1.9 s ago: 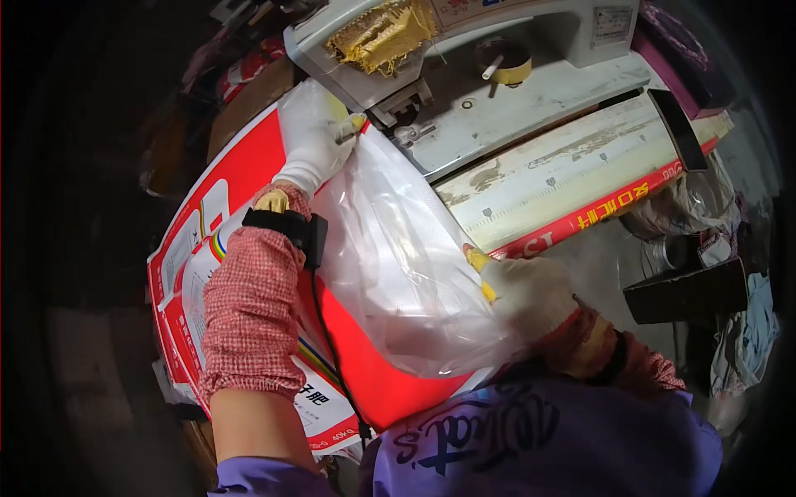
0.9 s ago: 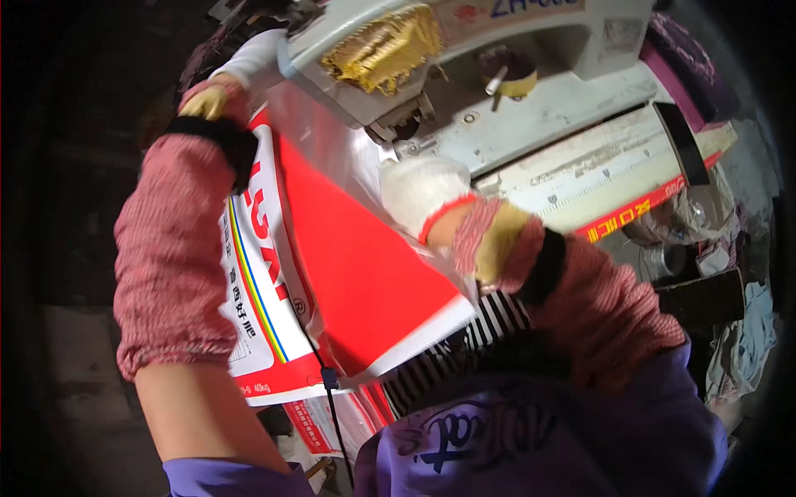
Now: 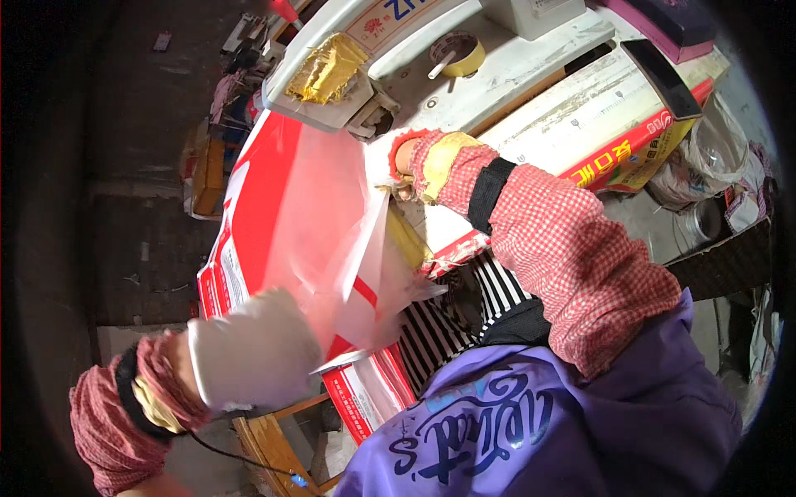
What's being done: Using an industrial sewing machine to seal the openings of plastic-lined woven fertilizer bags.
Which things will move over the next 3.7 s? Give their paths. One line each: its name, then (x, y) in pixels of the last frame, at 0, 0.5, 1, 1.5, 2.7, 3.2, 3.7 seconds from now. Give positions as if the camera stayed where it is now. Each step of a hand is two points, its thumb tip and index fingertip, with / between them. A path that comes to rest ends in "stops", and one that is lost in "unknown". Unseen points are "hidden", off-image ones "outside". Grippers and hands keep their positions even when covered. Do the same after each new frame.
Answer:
red and white plastic-lined fertilizer bag: (292, 236) (303, 227) (276, 216) (269, 188) (276, 219) (278, 227) (265, 179)
left hand: (302, 374)/(291, 357) (397, 369)/(398, 354) (297, 325)/(317, 304) (271, 237)/(274, 235) (424, 313)/(438, 291) (394, 320)/(394, 312) (369, 161)/(370, 160)
right hand: (387, 188)/(390, 185) (423, 236)/(428, 225) (383, 174)/(397, 170) (388, 202)/(392, 201) (399, 172)/(403, 183) (399, 194)/(403, 189) (379, 176)/(373, 167)

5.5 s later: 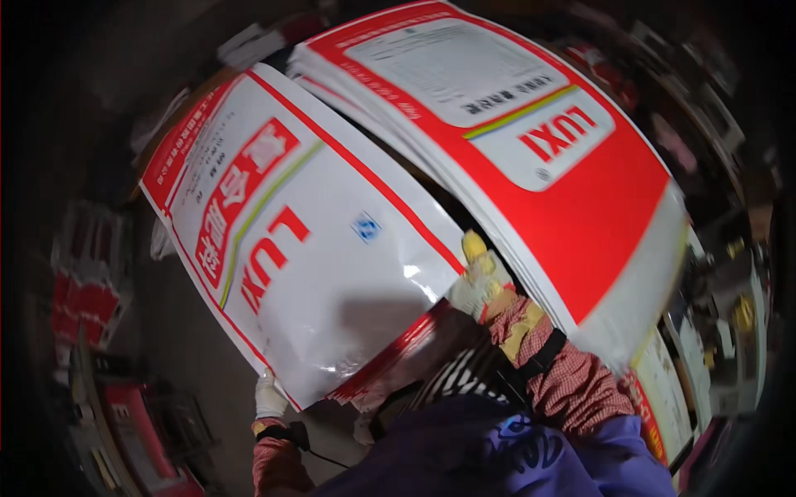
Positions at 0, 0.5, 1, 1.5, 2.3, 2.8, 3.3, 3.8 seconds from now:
red and white plastic-lined fertilizer bag: (298, 236) (313, 281) (321, 290) (382, 281) stops
red and white plastic-lined fertilizer bag: (522, 137) (522, 137) (522, 137) (522, 137) (534, 138) (527, 127) (526, 136) (521, 167)
left hand: (264, 369)/(276, 366) (279, 395)/(278, 401) (276, 381)/(276, 387) (329, 281)/(316, 266) (609, 281)/(604, 269) (636, 289)/(622, 290) (638, 259)/(630, 247) (444, 410)/(450, 407)
right hand: (481, 234)/(462, 230) (433, 261)/(424, 269) (431, 262)/(448, 260) (609, 352)/(581, 338) (636, 283)/(630, 272) (620, 294)/(612, 300) (532, 374)/(519, 357) (667, 228)/(661, 220)

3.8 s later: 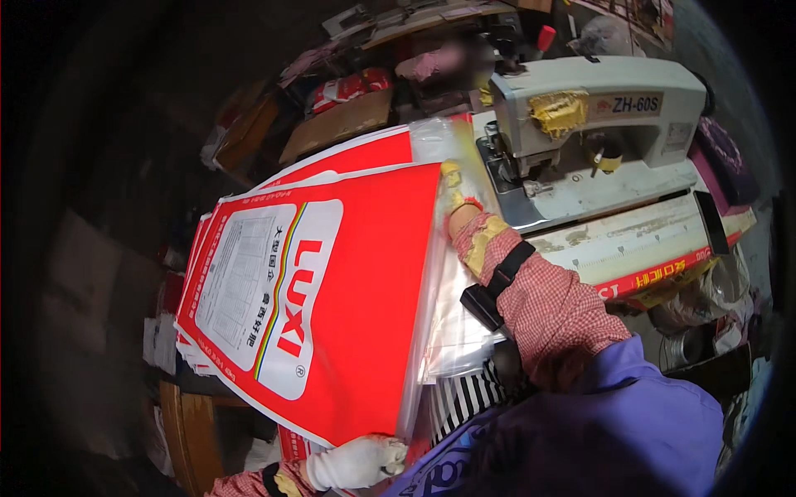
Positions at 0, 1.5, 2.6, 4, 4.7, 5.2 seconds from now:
red and white plastic-lined fertilizer bag: (317, 298) (322, 274) (326, 314) (412, 327) (386, 287) (371, 252)
left hand: (392, 470)/(394, 467) (378, 38)/(370, 37) (381, 57)/(374, 58) (490, 185)/(478, 190) (495, 154)/(495, 147) (589, 296)/(582, 295)
right hand: (445, 173)/(435, 176) (426, 373)/(410, 354) (463, 289)/(457, 281) (570, 353)/(573, 354) (521, 218)/(518, 220) (517, 228)/(515, 223)

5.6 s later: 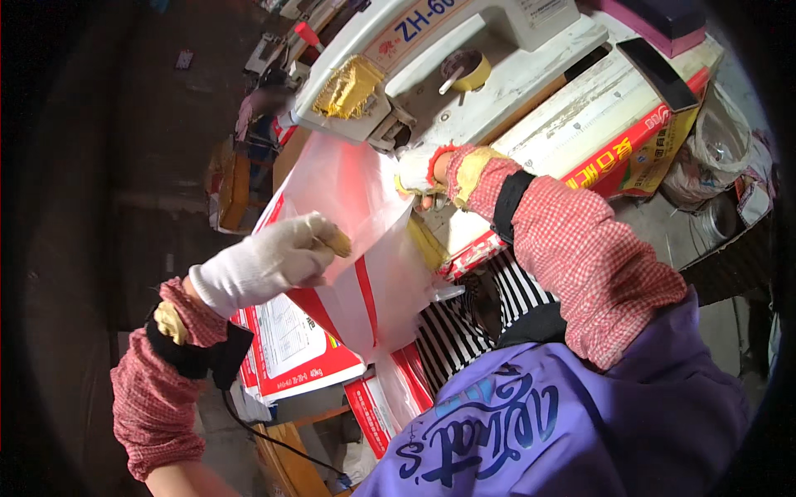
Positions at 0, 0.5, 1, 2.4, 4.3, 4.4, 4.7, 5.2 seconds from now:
red and white plastic-lined fertilizer bag: (323, 261) (327, 251) (327, 247) (305, 256) (306, 227) (307, 226) (317, 229) (305, 246)
left hand: (331, 262)/(343, 250) (385, 317)/(345, 308) (428, 387)/(421, 388) (333, 351)/(330, 337) (443, 328)/(469, 310) (441, 327)/(474, 310) (383, 263)/(403, 246) (447, 320)/(453, 309)
right hand: (404, 197)/(407, 200) (404, 197)/(408, 198) (412, 221)/(417, 219) (395, 193)/(401, 171) (385, 210)/(388, 196) (386, 209)/(390, 195) (402, 209)/(409, 190) (400, 190)/(407, 188)

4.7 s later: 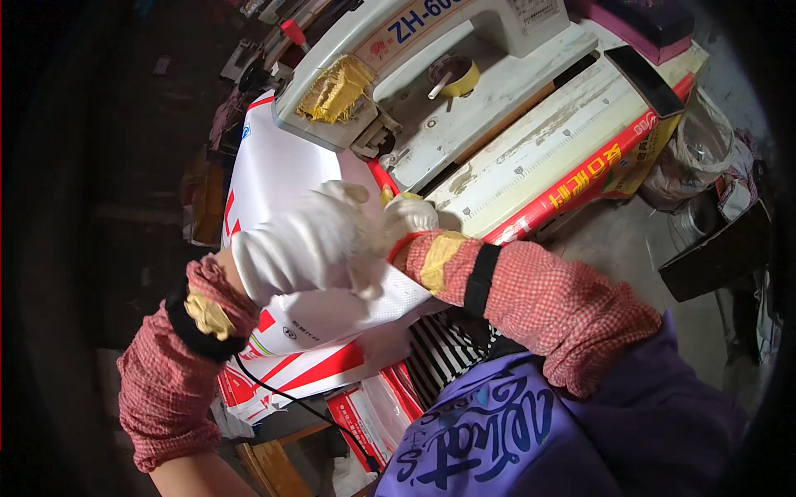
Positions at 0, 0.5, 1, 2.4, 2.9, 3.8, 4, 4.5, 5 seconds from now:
red and white plastic-lined fertilizer bag: (298, 242) (287, 260) (298, 269) (304, 273) (295, 275) (302, 269) (301, 266) (259, 221) (253, 274)
left hand: (375, 278)/(396, 259) (444, 333)/(449, 322) (388, 255)/(390, 240) (368, 220)/(381, 231) (364, 234)/(371, 241) (375, 202)/(358, 192) (395, 242)/(390, 228) (336, 189)/(335, 182) (191, 369)/(171, 360)
right hand: (384, 220)/(390, 200) (382, 200)/(388, 198) (413, 261)/(422, 216) (396, 234)/(384, 226) (402, 235)/(397, 223) (415, 243)/(414, 250) (425, 239)/(420, 250) (379, 226)/(379, 229) (345, 279)/(351, 273)

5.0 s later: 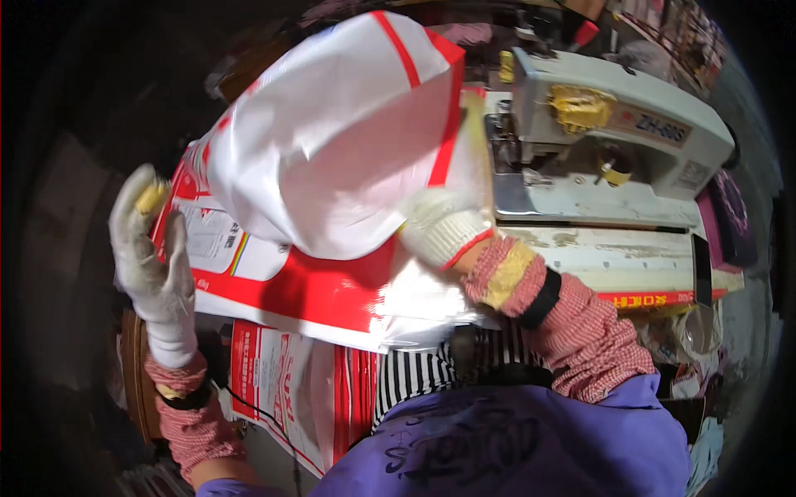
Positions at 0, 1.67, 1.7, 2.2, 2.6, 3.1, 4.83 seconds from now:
red and white plastic-lined fertilizer bag: (311, 155) (293, 408) (294, 407) (305, 375) (269, 380) (269, 380) hidden
red and white plastic-lined fertilizer bag: (274, 267) (274, 267) (274, 267) (274, 267) (274, 267) (287, 204) (287, 218)
left hand: (179, 213)/(159, 178) outside (334, 496)/outside (340, 457)/(344, 461) (282, 396)/(269, 391) (395, 268)/(388, 262) (338, 396)/(340, 397)
right hand: (416, 237)/(421, 234) (334, 321)/(337, 333) (338, 320)/(340, 333) (327, 345)/(331, 348) (309, 424)/(308, 411) (450, 225)/(442, 228) (410, 152)/(398, 158)

